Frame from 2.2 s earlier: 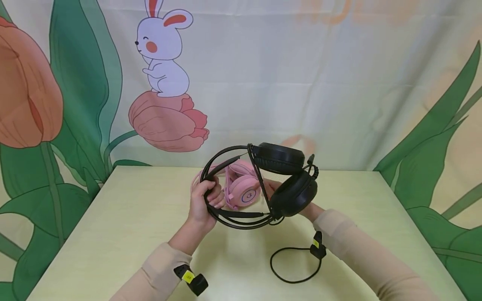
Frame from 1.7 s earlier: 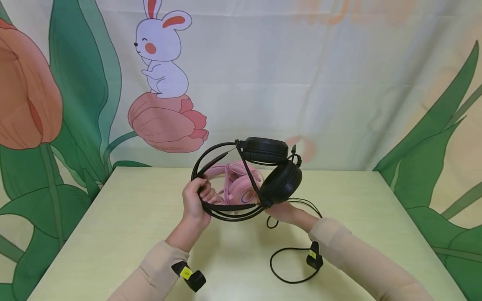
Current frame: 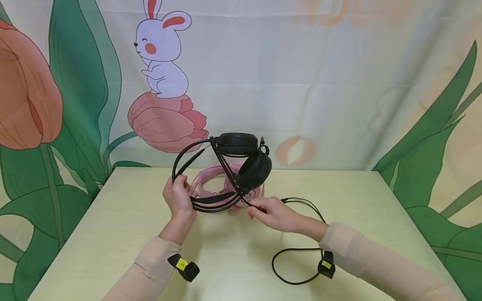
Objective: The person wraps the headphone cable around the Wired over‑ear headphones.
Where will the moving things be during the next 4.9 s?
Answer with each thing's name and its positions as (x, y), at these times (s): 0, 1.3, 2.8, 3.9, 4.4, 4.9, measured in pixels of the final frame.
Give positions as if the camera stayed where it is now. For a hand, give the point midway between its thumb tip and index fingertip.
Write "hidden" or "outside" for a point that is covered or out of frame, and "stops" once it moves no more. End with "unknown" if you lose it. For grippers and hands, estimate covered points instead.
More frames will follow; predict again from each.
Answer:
black wired over-ear headphones: (224, 171) (218, 171) (229, 182) (244, 199) (244, 198) (245, 202)
left hand: (186, 176) (182, 173) (194, 172) (212, 177) stops
right hand: (243, 207) (255, 176) (257, 154) (267, 157) stops

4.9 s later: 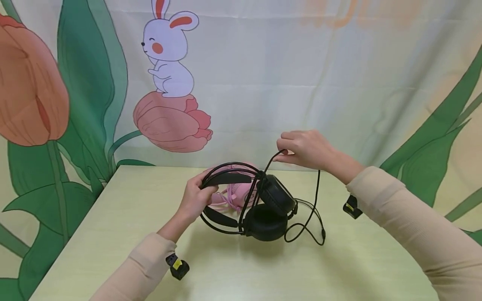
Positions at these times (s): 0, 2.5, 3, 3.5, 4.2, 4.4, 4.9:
black wired over-ear headphones: (249, 201) (259, 200) (255, 189) (247, 184) (238, 174) (229, 166) (222, 167)
left hand: (216, 176) (212, 185) (208, 183) (201, 183) (196, 176) (190, 170) (185, 171)

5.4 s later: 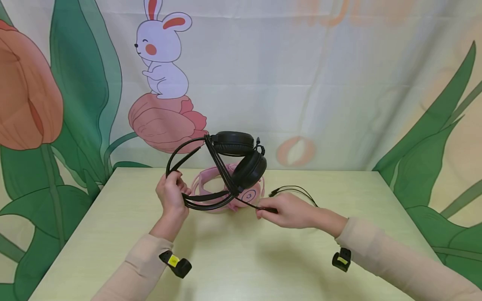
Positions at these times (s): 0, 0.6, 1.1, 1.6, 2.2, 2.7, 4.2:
black wired over-ear headphones: (218, 170) (213, 174) (217, 177) (229, 182) (239, 194) (244, 201) (253, 210)
left hand: (182, 173) (179, 173) (183, 173) (193, 173) (206, 176) (212, 179) (209, 189)
right hand: (252, 210) (262, 198) (268, 183) (265, 174) (263, 174) (261, 169) (268, 159)

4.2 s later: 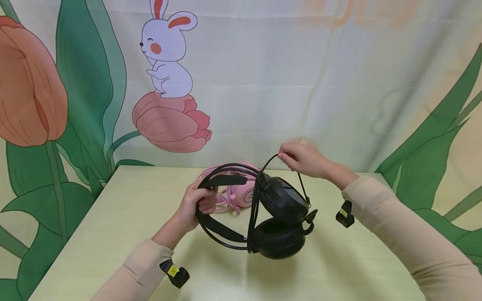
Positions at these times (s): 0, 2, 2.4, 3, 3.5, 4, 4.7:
black wired over-ear headphones: (255, 210) (249, 181) (238, 177) (232, 178) (230, 177) (228, 177) (229, 186)
left hand: (212, 188) (202, 180) (195, 180) (192, 179) (191, 174) (191, 172) (195, 178)

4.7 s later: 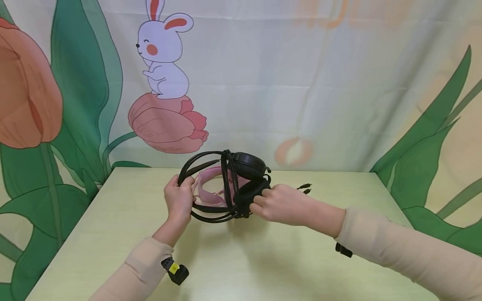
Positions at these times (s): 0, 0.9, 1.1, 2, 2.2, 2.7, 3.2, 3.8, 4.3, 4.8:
black wired over-ear headphones: (227, 186) (244, 204) (247, 207) (255, 210) (254, 210) (251, 206) (243, 202) (243, 199) (248, 203) (252, 206)
left hand: (192, 178) (206, 191) (208, 194) (213, 199) (213, 199) (211, 196) (205, 196) (204, 195) (208, 198) (218, 199)
right hand: (255, 198) (254, 178) (254, 179) (246, 177) (247, 179) (247, 176) (251, 185) (252, 197) (258, 202) (262, 206)

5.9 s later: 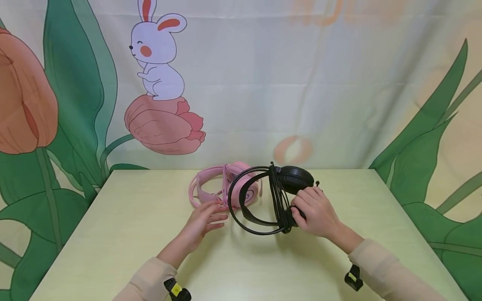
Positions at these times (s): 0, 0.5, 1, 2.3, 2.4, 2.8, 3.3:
black wired over-ear headphones: (275, 199) (291, 186) (308, 177) (304, 186) stops
left hand: (218, 198) (212, 205) (210, 211) (200, 203) (199, 201) (198, 195) (197, 192)
right hand: (283, 199) (297, 188) (307, 179) (300, 180) stops

